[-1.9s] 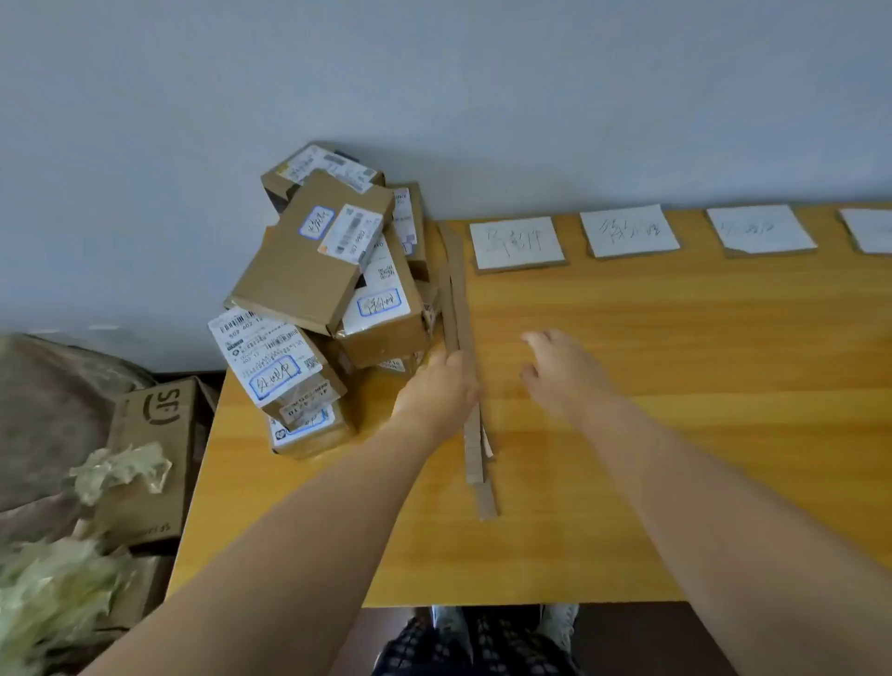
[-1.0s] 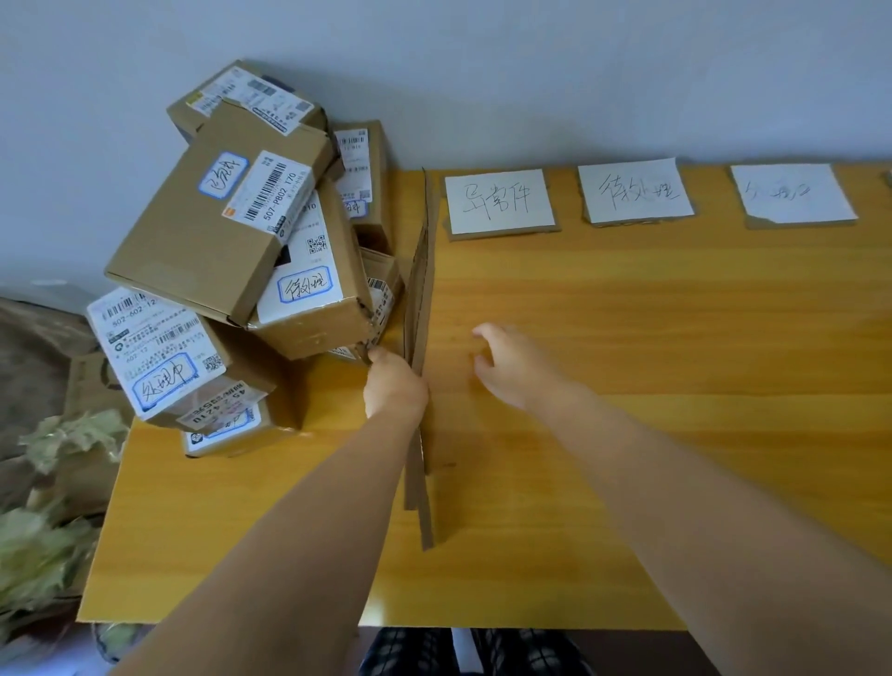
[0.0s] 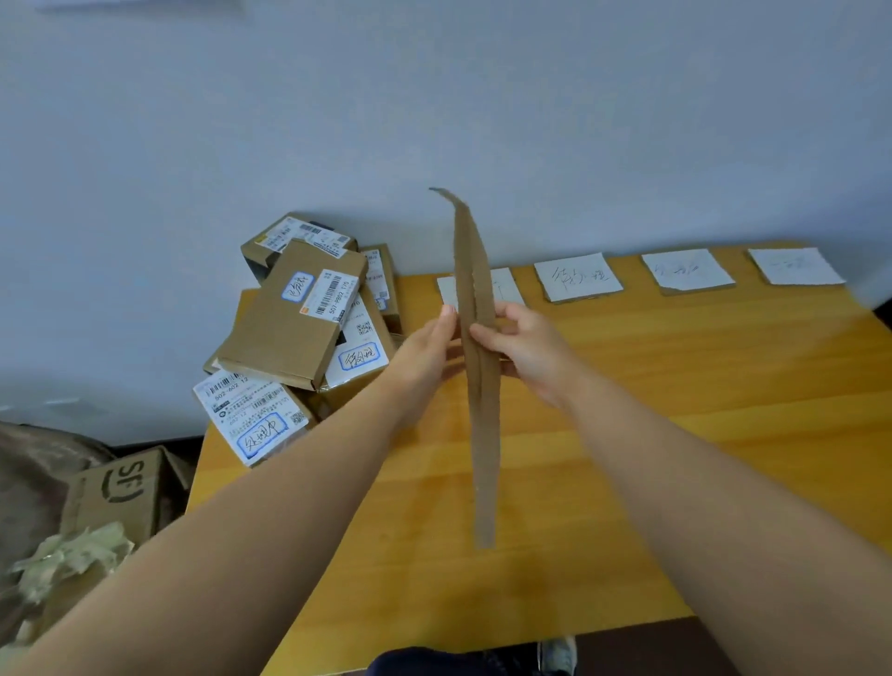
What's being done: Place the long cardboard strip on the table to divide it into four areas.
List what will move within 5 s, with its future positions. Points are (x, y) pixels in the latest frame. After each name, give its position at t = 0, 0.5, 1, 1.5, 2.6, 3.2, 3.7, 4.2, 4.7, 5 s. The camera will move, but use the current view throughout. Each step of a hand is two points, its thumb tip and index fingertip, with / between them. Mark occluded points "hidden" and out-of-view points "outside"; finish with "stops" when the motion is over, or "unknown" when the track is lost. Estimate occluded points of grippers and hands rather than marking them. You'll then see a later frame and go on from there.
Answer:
long cardboard strip: (482, 369) (509, 354) (587, 406) (589, 407) (575, 405) stops
long cardboard strip: (474, 365) (477, 380) (467, 419) (498, 404) (502, 403) (534, 339) (536, 331) (594, 246) (732, 280) (815, 331)
thin cardboard strip with pale end: (450, 402) (454, 395) (458, 388) (490, 377) (492, 383) (524, 324) (553, 286) (591, 234) (685, 262) (683, 280)
white sign card reading 待处理: (578, 277) (578, 277) (578, 277) (578, 277) (578, 277) (580, 269) (602, 276) stops
left hand: (452, 305)/(486, 318) (484, 314)/(491, 316) (478, 319)/(479, 321) (503, 324)/(502, 327) (505, 328)/(504, 331) (528, 273)/(529, 276) (524, 269)/(534, 275) (605, 202)/(596, 216) (679, 215)/(690, 225) (690, 248)/(679, 241)
right hand: (469, 328)/(466, 317) (499, 328)/(497, 335) (575, 362)/(566, 359) (572, 372)/(576, 380) (567, 400)/(555, 345) (572, 302)/(576, 278) (586, 296)/(581, 282) (589, 247)/(593, 249) (728, 248)/(704, 250) (791, 272)/(781, 284)

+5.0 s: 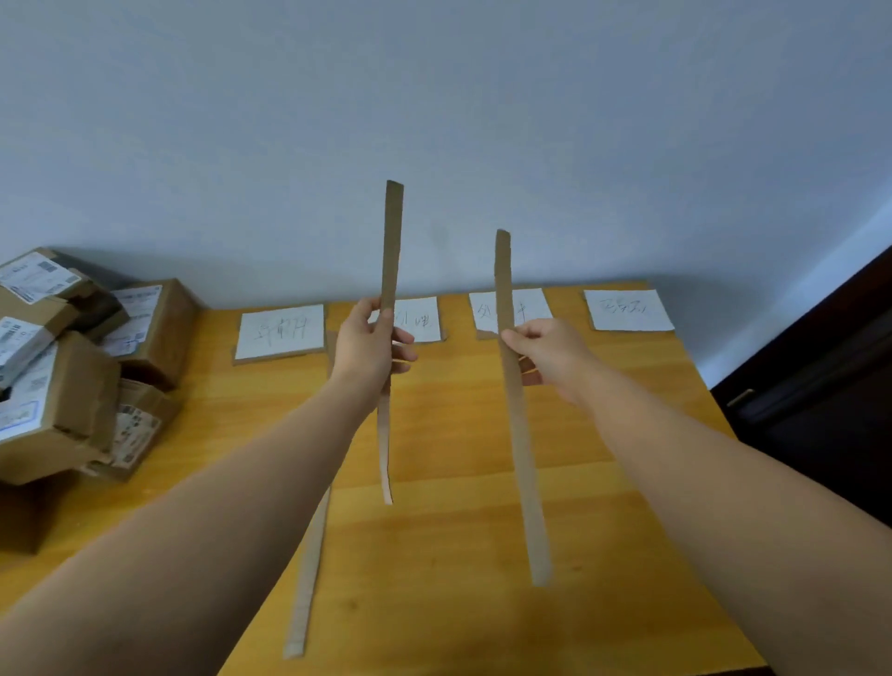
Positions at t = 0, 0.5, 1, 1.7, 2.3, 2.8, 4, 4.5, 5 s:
long cardboard strip: (516, 404) (481, 437) (483, 447) stops
thin cardboard strip with pale end: (386, 342) (395, 389) (395, 392) (394, 388) (519, 349) (642, 434) (611, 429) stops
left hand: (384, 308)/(389, 298) (394, 367)/(400, 361) (397, 364)/(402, 359) (397, 354)/(402, 351) (511, 319)/(519, 325) (538, 379)/(543, 381) (535, 411)/(520, 390) (486, 458)/(474, 418) (487, 441)/(472, 403)
right hand: (506, 335)/(500, 347) (469, 379)/(474, 388) (468, 384)/(477, 401) (465, 380)/(473, 382) (511, 338)/(508, 343) (631, 386)/(619, 383) (603, 435)/(600, 389) (613, 463)/(603, 406) (577, 433)/(567, 401)

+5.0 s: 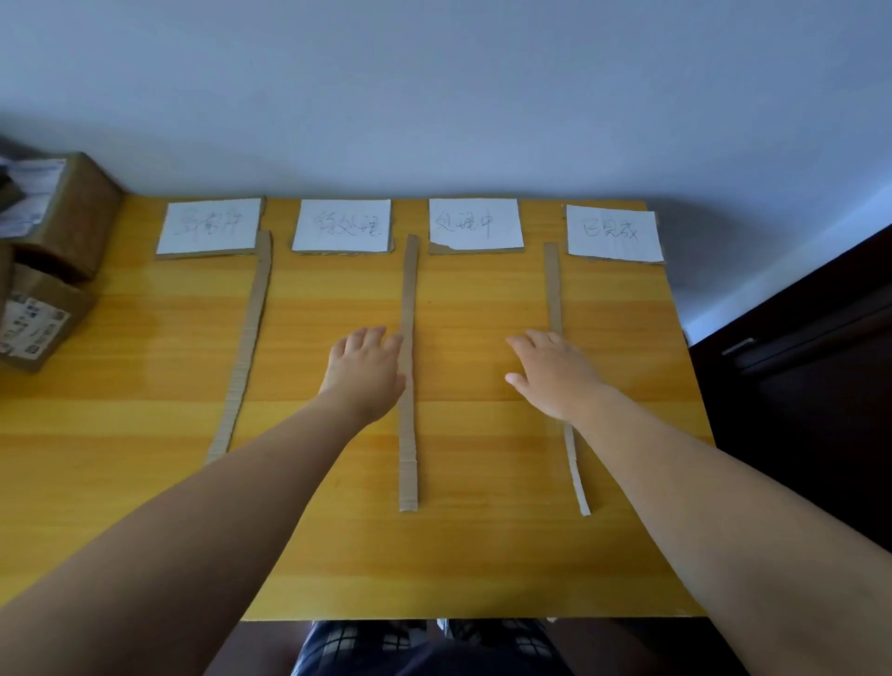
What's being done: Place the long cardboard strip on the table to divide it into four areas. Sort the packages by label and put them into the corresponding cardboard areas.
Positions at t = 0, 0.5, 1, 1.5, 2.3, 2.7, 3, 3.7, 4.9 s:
flat brown box: hidden outside outside outside outside outside (125, 261) (501, 330) (619, 310)
left hand: (405, 368)/(398, 325) (190, 272)/(204, 229) outside outside outside outside outside/(19, 235) (449, 336)/(425, 310) (562, 329)/(547, 287)
right hand: (509, 368)/(509, 332) (323, 276)/(335, 260) outside outside outside outside (217, 290)/(240, 302) (618, 361)/(634, 355) (690, 299)/(703, 294)

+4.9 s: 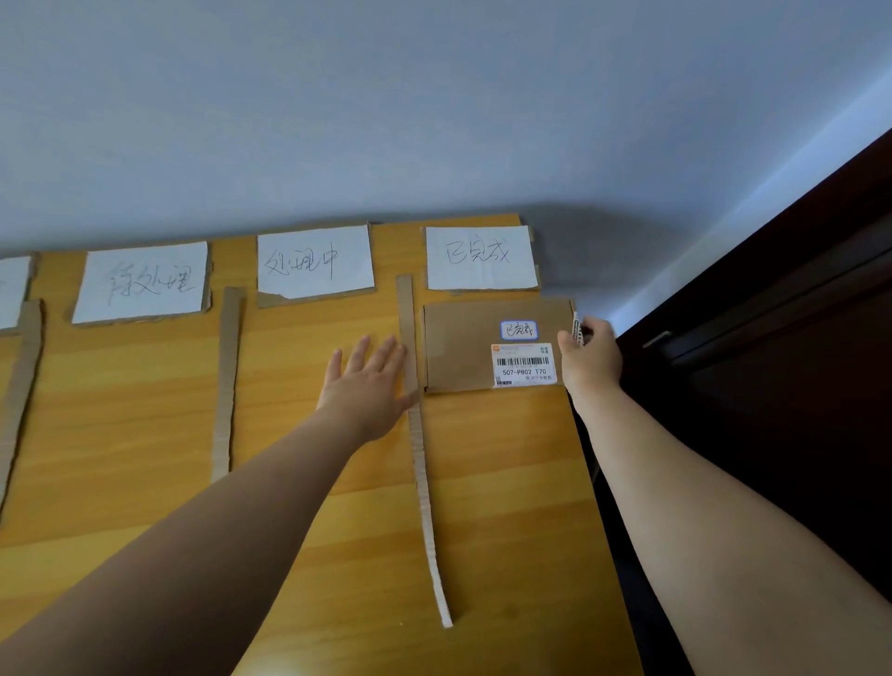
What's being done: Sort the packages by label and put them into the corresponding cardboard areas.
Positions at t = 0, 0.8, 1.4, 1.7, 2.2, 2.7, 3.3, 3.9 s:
left hand: (418, 388)/(402, 335) (404, 392)/(395, 328) (127, 340)/(131, 287) outside outside outside outside outside
right hand: (565, 332)/(583, 321) (463, 358)/(500, 305) (275, 324)/(289, 328) outside outside outside outside outside

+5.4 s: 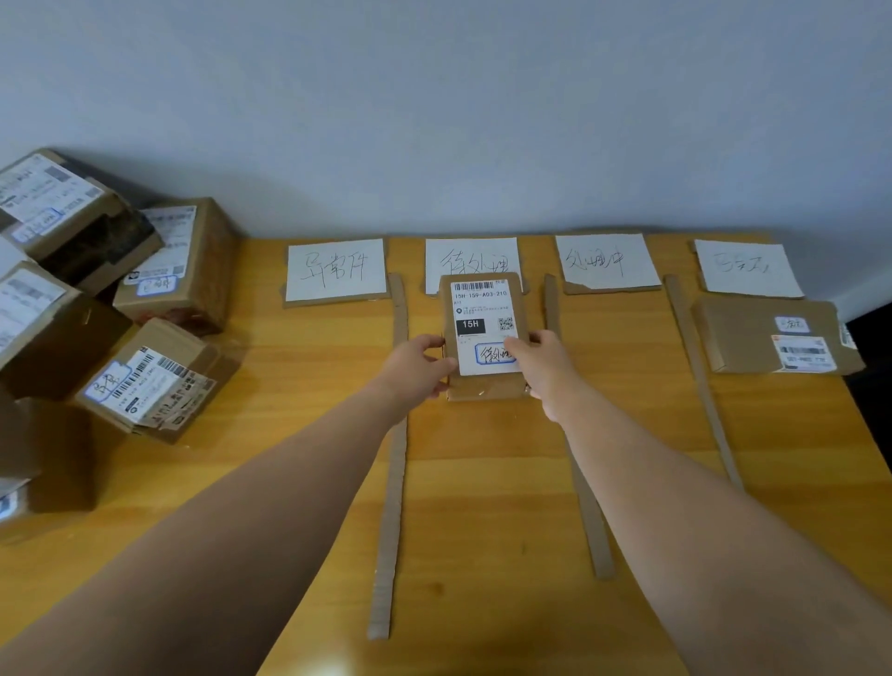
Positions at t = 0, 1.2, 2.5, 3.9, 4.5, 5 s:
small brown box labeled 异常: (158, 381) (158, 381) (158, 337) (322, 345) (324, 321) (321, 323)
left hand: (455, 360)/(442, 339) (37, 339)/(64, 321) (63, 354)/(76, 298) (270, 350)/(265, 345) (276, 322)/(271, 325) (166, 322)/(177, 306)
right hand: (506, 338)/(516, 335) (179, 381)/(184, 356) (46, 389)/(182, 300) (344, 338)/(363, 331) (356, 314)/(378, 300) (271, 352)/(283, 318)

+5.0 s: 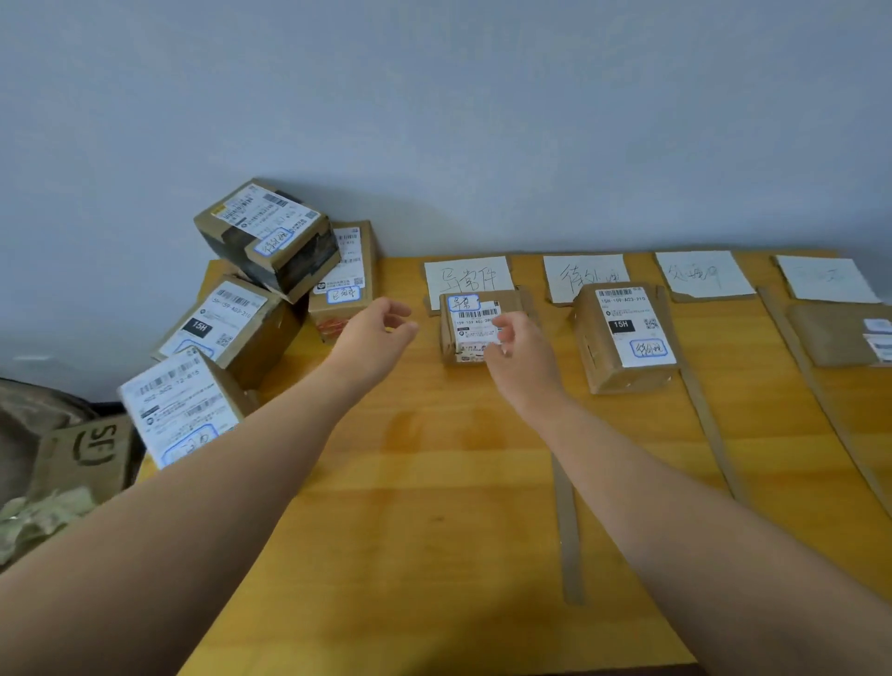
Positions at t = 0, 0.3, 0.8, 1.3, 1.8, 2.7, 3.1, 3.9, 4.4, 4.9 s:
white-topped box labeled 处理中: (185, 408) (185, 408) (202, 428) (206, 429) (297, 443) (461, 465) (699, 472) (772, 380) (817, 337) (777, 336)
left hand: (416, 317)/(410, 305) (339, 348)/(344, 332) (184, 388)/(151, 338) (188, 408)/(180, 376) (223, 406)/(239, 385) (404, 437)/(399, 422) (664, 463)/(613, 432) (744, 355)/(695, 345) (815, 324)/(760, 321) (776, 332)/(749, 327)
right hand: (491, 343)/(492, 316) (413, 404)/(412, 385) (276, 443)/(291, 436) (235, 432)/(256, 437) (299, 457)/(325, 458) (479, 480)/(499, 478) (740, 480)/(723, 476) (818, 377)/(794, 388) (853, 326)/(831, 342) (808, 334)/(786, 333)

